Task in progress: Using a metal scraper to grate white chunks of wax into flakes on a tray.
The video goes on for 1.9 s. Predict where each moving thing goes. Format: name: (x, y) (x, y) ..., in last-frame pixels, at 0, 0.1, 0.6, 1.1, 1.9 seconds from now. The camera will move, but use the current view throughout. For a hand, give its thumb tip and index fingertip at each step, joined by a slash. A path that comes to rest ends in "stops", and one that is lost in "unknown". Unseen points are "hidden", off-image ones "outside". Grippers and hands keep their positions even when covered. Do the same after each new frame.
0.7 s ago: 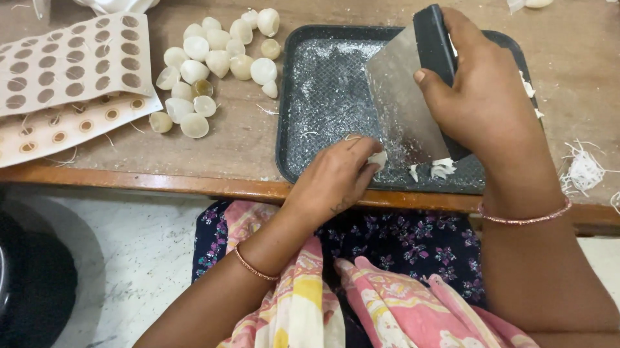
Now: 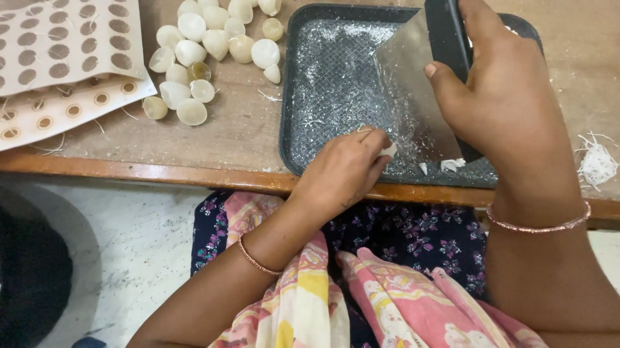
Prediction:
metal scraper with black handle: (422, 85) (422, 85) (395, 86) (442, 90) (411, 84)
right hand: (433, 68)/(453, 4) (431, 68)/(453, 6) (396, 79)/(407, 22) (454, 70)/(475, 20) (420, 70)/(441, 2)

